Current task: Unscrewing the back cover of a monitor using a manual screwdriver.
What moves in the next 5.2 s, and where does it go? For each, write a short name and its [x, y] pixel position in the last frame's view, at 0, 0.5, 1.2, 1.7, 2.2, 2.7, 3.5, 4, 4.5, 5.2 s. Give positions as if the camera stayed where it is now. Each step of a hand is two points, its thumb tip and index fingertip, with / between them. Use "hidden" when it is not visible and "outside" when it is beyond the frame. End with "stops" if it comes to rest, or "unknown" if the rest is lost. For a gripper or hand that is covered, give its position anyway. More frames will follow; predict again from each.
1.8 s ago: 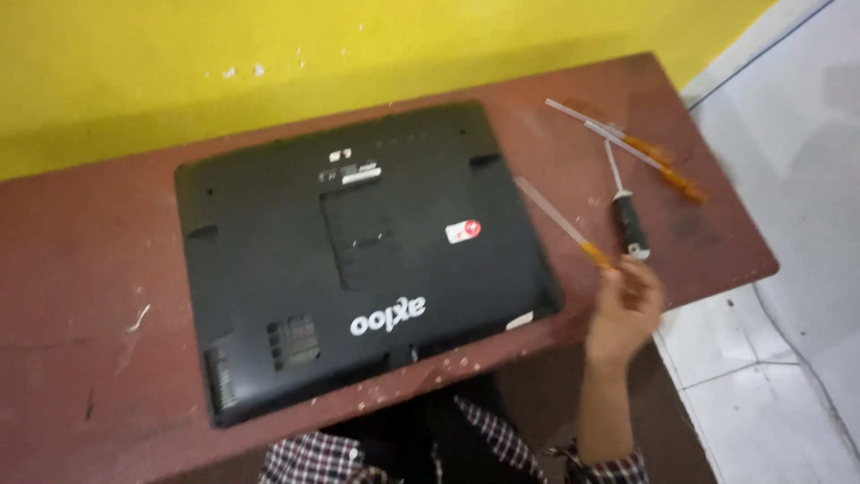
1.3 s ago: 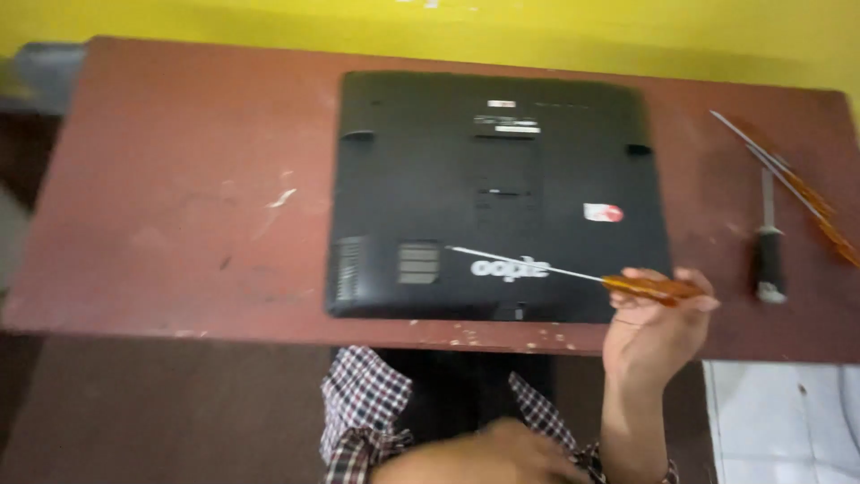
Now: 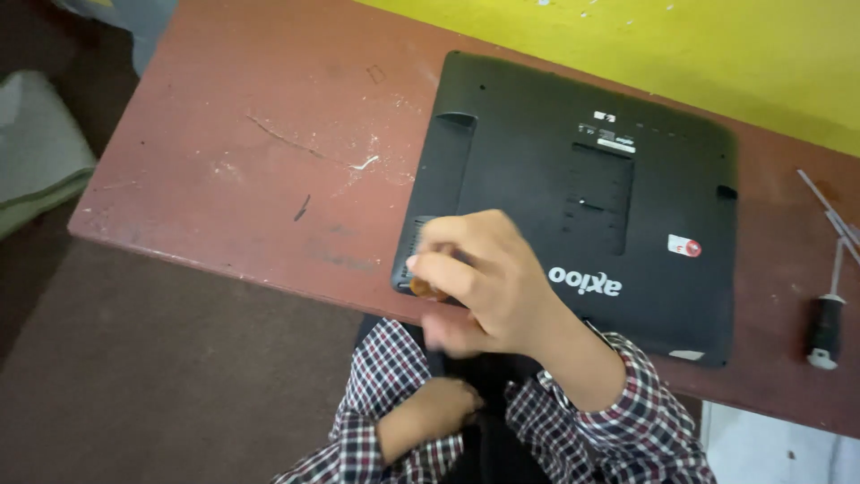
orange-handled screwdriver: [425, 286] [424, 265] [429, 280] [427, 285] [418, 296] [415, 292] [420, 285] [419, 285] [435, 278] [493, 251]
left hand: [474, 421]/[482, 414] [391, 311]/[392, 291] [412, 289]/[419, 279] [414, 287]/[410, 285] [407, 287]/[411, 285] [410, 287]/[409, 278] [410, 283]/[405, 287] [390, 281]/[409, 281] [394, 278]/[402, 270] [391, 291]/[391, 276]
right hand: [430, 335]/[418, 266] [458, 254]/[433, 254] [429, 303]/[428, 211] [423, 307]/[414, 241] [423, 317]/[425, 262] [436, 314]/[420, 268] [429, 321]/[426, 255] [440, 297]/[420, 256] [458, 292]/[445, 253] [521, 247]/[578, 203]

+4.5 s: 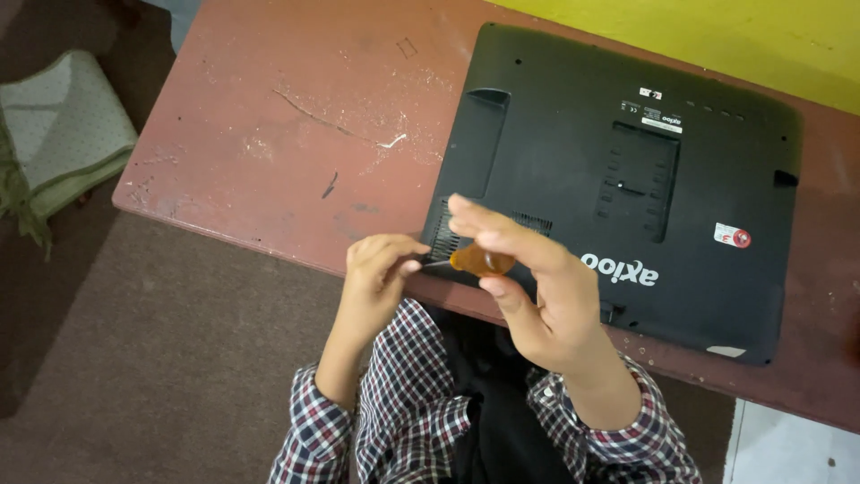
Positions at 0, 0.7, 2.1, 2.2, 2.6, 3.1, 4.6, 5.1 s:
orange-handled screwdriver: [464, 259] [524, 233] [572, 214] [583, 217] [626, 152] [538, 171] [445, 188] [457, 173]
black Axioo monitor: [618, 192] [618, 192] [618, 192] [618, 192] [610, 210] [593, 221] [603, 230] [603, 230]
left hand: [420, 260]/[428, 252] [417, 273]/[417, 257] [319, 171]/[312, 150] [332, 191]/[336, 180] [489, 272]/[471, 229] [490, 335]/[467, 281] [429, 229]/[437, 220] [436, 223]/[436, 215]
right hand: [487, 275]/[474, 234] [555, 230]/[620, 184] [627, 203]/[662, 181] [640, 203]/[665, 183] [703, 125]/[742, 103] [584, 153]/[636, 109] [469, 165]/[435, 172] [468, 153]/[420, 151]

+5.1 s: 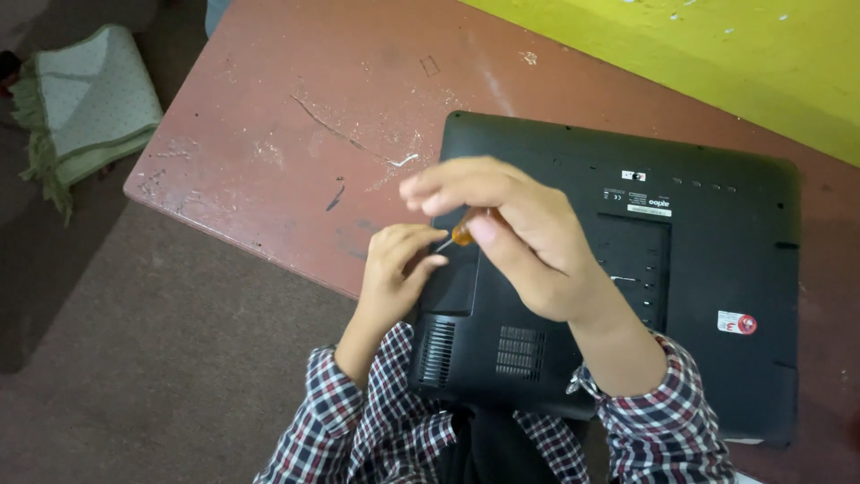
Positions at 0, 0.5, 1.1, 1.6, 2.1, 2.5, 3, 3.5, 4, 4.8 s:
orange-handled screwdriver: [462, 234] [460, 244] [464, 239] [469, 238] [460, 235] [462, 235] [455, 242] [457, 248] [485, 241] [480, 247]
left hand: [443, 252]/[444, 243] [445, 253]/[434, 253] [448, 256]/[445, 247] [443, 248]/[445, 242] [442, 258]/[429, 249] [433, 247]/[429, 245] [428, 250]/[437, 237] [436, 239]/[424, 252] [437, 240]/[416, 262] [448, 247]/[434, 242]
right hand: [476, 215]/[428, 207] [448, 253]/[429, 223] [464, 251]/[428, 185] [451, 244]/[427, 189] [481, 213]/[436, 204] [478, 222]/[434, 202] [466, 220]/[428, 220] [439, 254]/[427, 218] [448, 250]/[433, 193] [479, 225]/[429, 220]

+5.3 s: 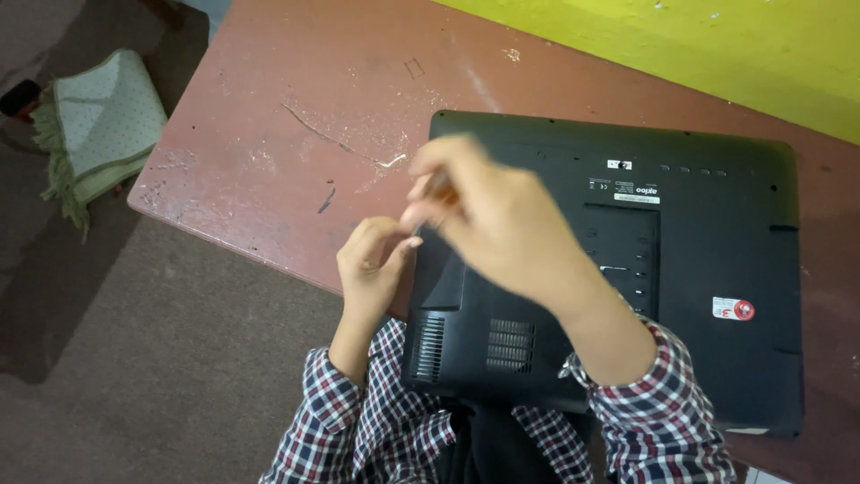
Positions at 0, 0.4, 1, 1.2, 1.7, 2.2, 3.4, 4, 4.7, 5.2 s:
orange-handled screwdriver: [438, 196] [464, 177] [479, 166] [494, 149] [496, 113] [525, 110] [454, 104] [481, 195] [468, 241] [454, 265]
black Axioo monitor: [603, 270] [603, 270] [603, 270] [603, 270] [603, 270] [603, 270] [596, 237] [612, 249] stops
left hand: [413, 238]/[405, 231] [402, 252]/[411, 245] [416, 251]/[417, 248] [363, 228]/[378, 227] [322, 182]/[327, 168] [308, 196]/[319, 165] [538, 424]/[544, 380] [518, 393]/[528, 385] [487, 375]/[503, 365] [487, 373]/[502, 364]
right hand: [410, 204]/[419, 170] [467, 124]/[479, 119] [495, 104]/[503, 100] [536, 86]/[539, 76] [574, 70]/[568, 60] [599, 73]/[574, 81] [502, 77]/[508, 80] [516, 152]/[519, 140] [515, 224]/[543, 186] [492, 263]/[526, 218]

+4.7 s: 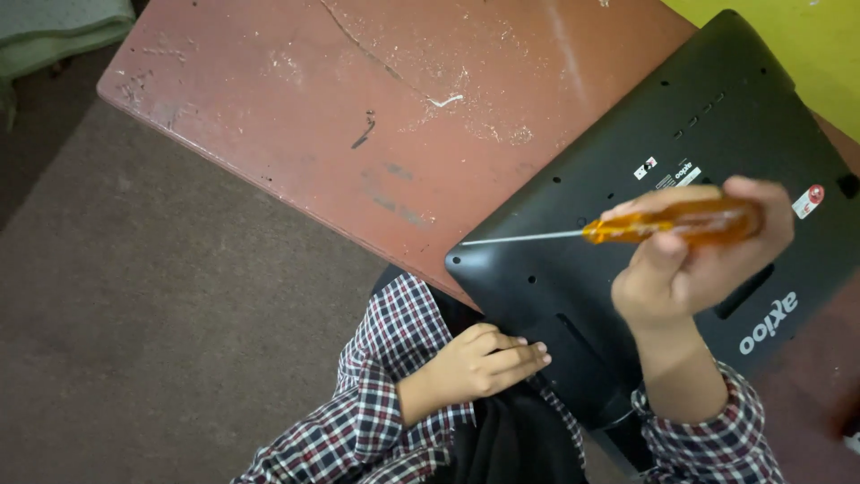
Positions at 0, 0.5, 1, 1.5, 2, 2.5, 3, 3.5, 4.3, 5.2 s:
orange-handled screwdriver: [597, 233] [576, 258] [526, 287] [524, 291] [544, 262] [538, 283] [525, 297] [540, 304] [515, 291] [537, 298]
left hand: [525, 361]/[548, 353] [525, 358]/[548, 353] [526, 361]/[549, 358] [519, 374]/[543, 366] [473, 257]/[489, 265] [473, 268]/[488, 258] [482, 279]/[479, 264] [484, 283]/[480, 262] [483, 271]/[475, 260] [481, 268]/[472, 271]
right hand: [680, 227]/[724, 185] [647, 270]/[682, 219] [556, 325]/[582, 283] [611, 324]/[579, 330] [632, 260]/[594, 233] [605, 309]/[559, 261] [591, 339]/[531, 275] [570, 358]/[544, 277] [545, 306]/[518, 262] [564, 330]/[579, 259]

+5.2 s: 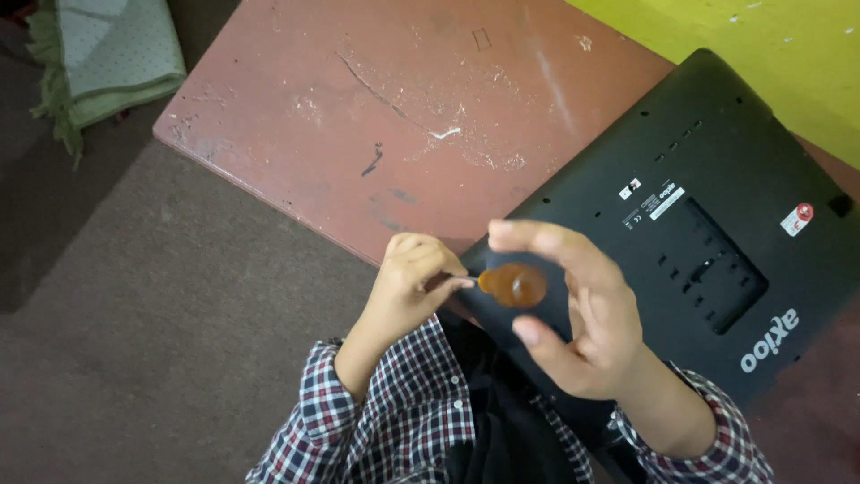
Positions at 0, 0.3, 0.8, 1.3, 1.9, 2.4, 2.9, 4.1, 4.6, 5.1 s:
orange-handled screwdriver: [496, 282] [498, 283] [506, 290] [538, 238] [566, 217] [554, 238] [568, 236] [508, 277] [527, 274] [554, 231]
left hand: [471, 277]/[462, 279] [460, 281]/[475, 263] [465, 272]/[465, 278] [421, 265]/[437, 258] [442, 269]/[448, 264] [443, 271]/[449, 264] [445, 279]/[450, 265] [476, 276]/[457, 275] [478, 274]/[464, 272] [418, 253]/[423, 249]
right hand: [522, 313]/[528, 247] [540, 305]/[508, 268] [516, 326]/[522, 257] [548, 233]/[614, 181] [599, 199]/[673, 155] [575, 236]/[653, 188] [592, 226]/[688, 179] [498, 292]/[500, 215] [504, 272]/[522, 211] [537, 226]/[535, 214]

